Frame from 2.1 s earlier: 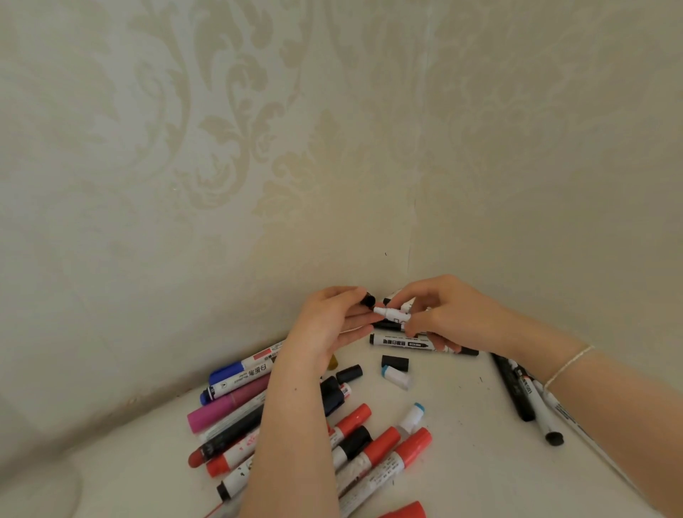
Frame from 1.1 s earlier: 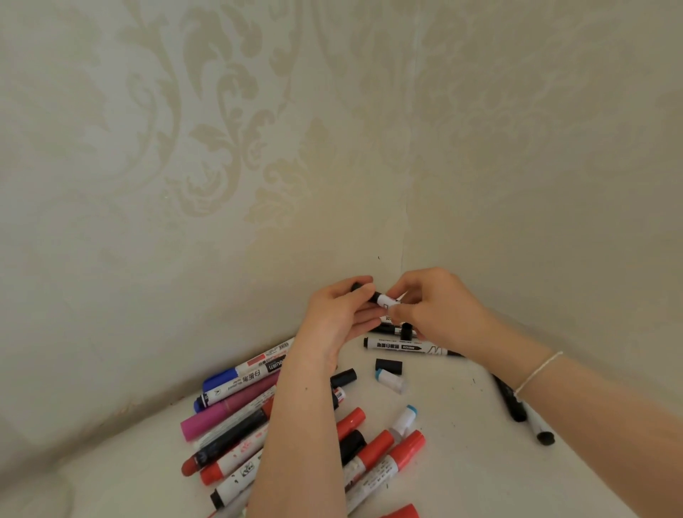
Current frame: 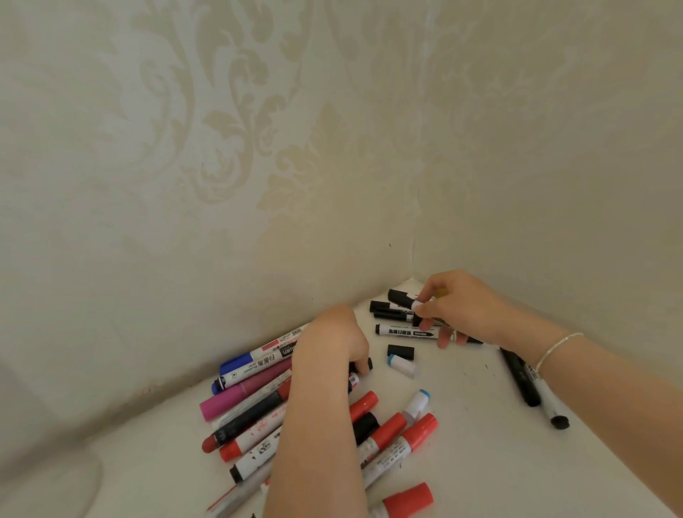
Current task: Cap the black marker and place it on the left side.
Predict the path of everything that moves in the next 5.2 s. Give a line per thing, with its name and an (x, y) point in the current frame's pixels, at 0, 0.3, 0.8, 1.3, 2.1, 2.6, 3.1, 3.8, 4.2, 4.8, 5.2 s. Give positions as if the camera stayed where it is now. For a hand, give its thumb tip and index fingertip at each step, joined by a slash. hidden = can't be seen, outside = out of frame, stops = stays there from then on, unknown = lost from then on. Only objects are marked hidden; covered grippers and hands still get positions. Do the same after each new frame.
white marker with large WHITEBOARD lettering: (448, 325) (446, 327) (454, 321) (461, 312) (546, 293) (512, 300) (515, 317) (543, 310) (492, 363) (491, 395) (491, 395)
black marker cap: (400, 298) (397, 307) (400, 292) (404, 284) (459, 264) (459, 277) (461, 296) (488, 286) (437, 349) (427, 357) (427, 357)
black marker cap: (363, 365) (372, 341) (368, 292) (378, 297) (428, 297) hidden hidden (461, 300) (424, 287) (464, 294) (470, 300)
white marker with black label: (546, 395) (546, 395) (546, 395) (546, 395) (546, 395) (546, 395) (546, 395) (546, 395) (546, 395) (519, 341) (521, 348)
left hand: (364, 370)/(355, 351) (378, 338)/(379, 332) (362, 286)/(381, 276) (375, 293)/(386, 281) (434, 280)/(452, 286) (470, 271)/(480, 289) (466, 280)/(478, 291) (467, 266)/(498, 288) (428, 280)/(436, 272) (465, 302)/(469, 284) (474, 316)/(477, 292)
right hand: (412, 305)/(417, 305) (411, 310)/(402, 305) (414, 301)/(406, 307) (412, 293)/(413, 308) (467, 269)/(463, 282) (465, 297)/(463, 300) (461, 304)/(451, 283) (483, 302)/(469, 314) (475, 361)/(459, 347) (521, 351)/(513, 338) (524, 344)/(515, 336)

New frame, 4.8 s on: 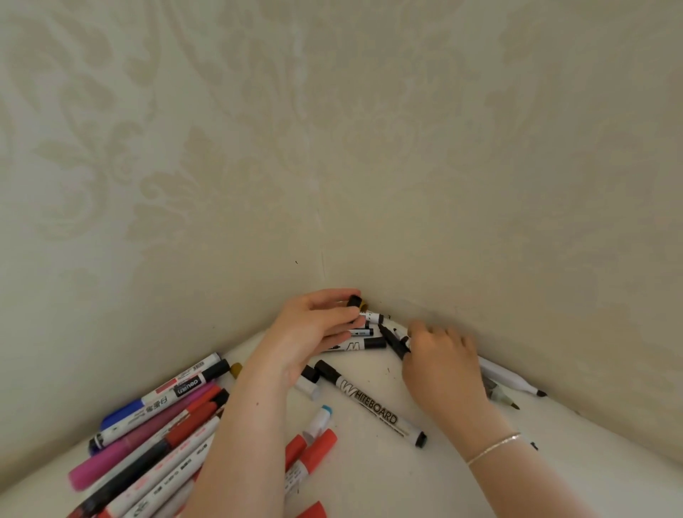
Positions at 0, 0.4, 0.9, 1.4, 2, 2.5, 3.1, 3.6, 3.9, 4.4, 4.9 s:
black marker cap: (353, 304) (358, 310) (341, 294) (351, 305) (352, 296) (335, 359) stops
white marker with black label: (408, 342) (411, 347) (384, 319) (383, 326) (372, 323) (359, 371) (372, 390) stops
black marker cap: (309, 374) (309, 374) (309, 374) (309, 374) (309, 374) (309, 374) (312, 375) (309, 352) (318, 303) (325, 304) (330, 308)
white whiteboard marker with barcode: (483, 407) (483, 407) (483, 407) (483, 407) (483, 407) (483, 407) (428, 341) (398, 335) (364, 330) (364, 332) (359, 335)
left hand: (358, 311)/(361, 293) (366, 324)/(366, 300) (349, 304)/(354, 284) (352, 316)/(369, 299) (359, 305)/(363, 284) (266, 355)/(285, 344) (318, 364)/(317, 358) (312, 335)/(311, 337) (316, 288)/(317, 294) (326, 287)/(319, 289) (341, 310)/(331, 301)
right hand: (416, 350)/(410, 338) (418, 343)/(413, 335) (376, 324)/(371, 310) (373, 329)/(365, 317) (366, 324)/(365, 314) (352, 360)/(348, 363) (437, 355)/(431, 339) (391, 337)/(396, 327) (347, 325)/(340, 312) (346, 329)/(335, 317) (349, 338)/(346, 315)

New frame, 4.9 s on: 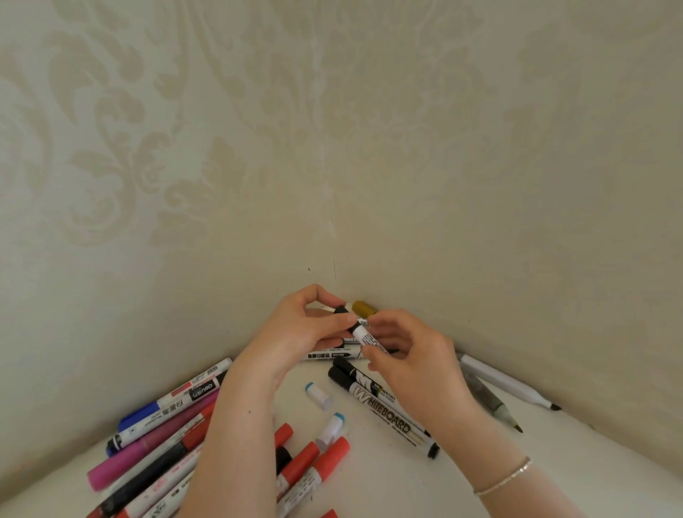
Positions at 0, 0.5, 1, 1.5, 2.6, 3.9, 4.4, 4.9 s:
black marker cap: (345, 316) (360, 318) (299, 297) (287, 309) hidden (311, 295) (308, 298) (315, 317)
white whiteboard marker with barcode: (374, 344) (380, 342) (343, 339) (332, 351) (364, 398) (364, 408) stops
all-black marker: (405, 381) (405, 381) (405, 381) (405, 381) (399, 382) (340, 316) (332, 316) (343, 316)
white dual-tip marker: (504, 381) (504, 381) (467, 371) (436, 363) (428, 376) stops
left hand: (355, 319)/(345, 310) (377, 329)/(361, 315) (312, 305)/(300, 289) (305, 312)/(293, 301) (339, 358)/(325, 342) (324, 292)/(320, 290) (326, 297)/(319, 297) (240, 342)/(254, 336)
right hand: (363, 347)/(361, 324) (369, 338)/(367, 320) (458, 348)/(460, 348) (436, 366)/(435, 369) (395, 353)/(397, 341) (337, 315)/(328, 293) (336, 314)/(324, 308) (338, 316)/(329, 307)

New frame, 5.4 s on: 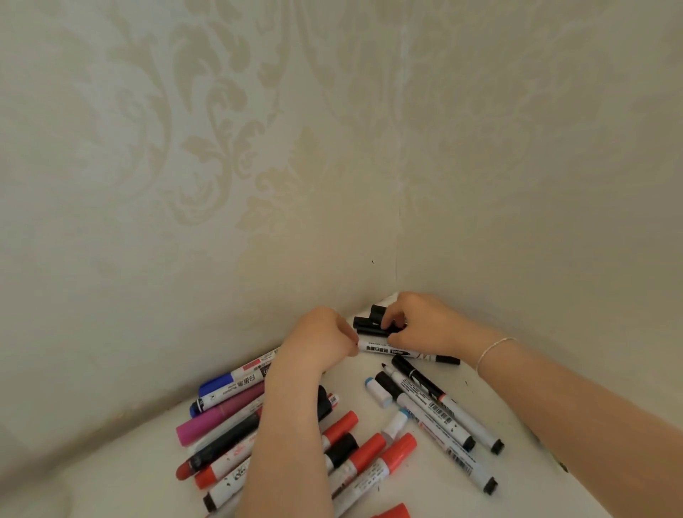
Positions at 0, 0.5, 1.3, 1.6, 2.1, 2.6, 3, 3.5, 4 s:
white whiteboard marker with barcode: (430, 407) (435, 406) (401, 313) (389, 283) (398, 288) (392, 277) (370, 279) (377, 279) (396, 310)
small black marker cap: (393, 327) (417, 308) (432, 266) (428, 254) (417, 268) (398, 261) (377, 262) (385, 261) (378, 309)
left hand: (355, 349)/(361, 342) (406, 371)/(393, 366) (390, 279)/(389, 288) (388, 279)/(395, 280) (400, 284)/(403, 287) (396, 265)/(415, 272) (379, 269)/(393, 293) (386, 266)/(391, 280) (361, 374)/(360, 370)
right hand: (389, 331)/(379, 325) (421, 299)/(412, 298) (421, 255)/(420, 257) (415, 242)/(424, 244) (402, 258)/(411, 256) (394, 241)/(398, 256) (374, 244)/(378, 256) (377, 251)/(382, 251) (391, 302)/(369, 287)

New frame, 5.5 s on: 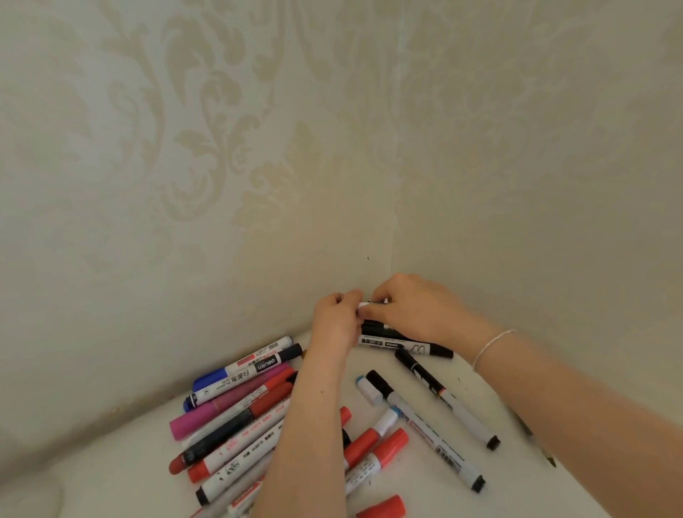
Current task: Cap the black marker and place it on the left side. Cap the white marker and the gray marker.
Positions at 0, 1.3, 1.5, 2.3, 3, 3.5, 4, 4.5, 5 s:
white whiteboard marker with barcode: (374, 305) (419, 325) stops
white dual-tip marker: (528, 377) (528, 377) (539, 381) (456, 331) (407, 304) (399, 295) (420, 293) (431, 252) (439, 236)
white cap with blue end: (368, 390) (389, 314) (402, 308) (393, 286) (377, 270) (374, 272) (402, 256) (464, 215) (483, 214)
white cap with blue end: (385, 421) (385, 421) (385, 421) (385, 421) (385, 421) (385, 421) (372, 368) (360, 320) (355, 282)
left hand: (357, 296)/(352, 310) (391, 320)/(392, 319) (413, 314)/(408, 309) (386, 277)/(389, 278) (379, 266)/(382, 250) (379, 271)/(377, 257) (405, 426)/(376, 399) (360, 311)/(370, 302) (355, 275)/(359, 278)
right hand: (355, 303)/(385, 320) (518, 347)/(515, 348) (526, 359)/(525, 357) (435, 328)/(431, 318) (396, 303)/(395, 301) (385, 288)/(388, 298) (409, 281)/(410, 285) (425, 245)/(430, 236) (427, 232)/(437, 227)

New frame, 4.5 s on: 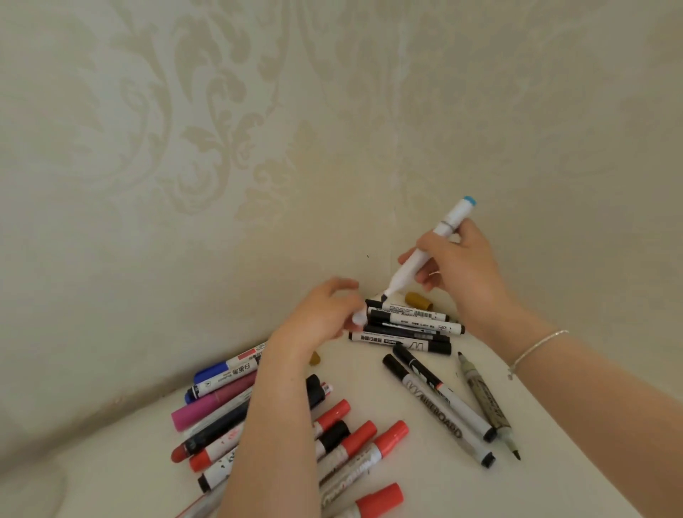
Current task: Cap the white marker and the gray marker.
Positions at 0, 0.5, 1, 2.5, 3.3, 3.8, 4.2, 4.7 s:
white dual-tip marker: (429, 248) (437, 232) (393, 258) (347, 281) (375, 385) stops
white cap with blue end: (461, 210) (479, 209) (436, 228) hidden (401, 414) stops
white cap with blue end: (360, 315) (355, 277) (347, 291) (325, 291) (345, 352) stops
gray dual-tip marker: (488, 404) (488, 404) (488, 404) (488, 404) (489, 405) (490, 405) (426, 320) (399, 298)
mustard yellow marker cap: (315, 358) (315, 358) (315, 358) (315, 358) (315, 358) (324, 328) (331, 303) (341, 269)
left hand: (360, 306)/(369, 298) (355, 271)/(359, 274) (362, 270)/(373, 280) (327, 282)/(333, 300) (312, 331)/(315, 332) (304, 361)/(315, 350) (344, 306)/(356, 301) (336, 262)/(342, 264)
right hand: (423, 241)/(429, 232) (426, 228)/(435, 223) (385, 254)/(397, 247) (344, 265)/(354, 281) (360, 386)/(382, 374) (466, 378)/(470, 368) (409, 297)/(419, 293) (376, 295)/(381, 279)

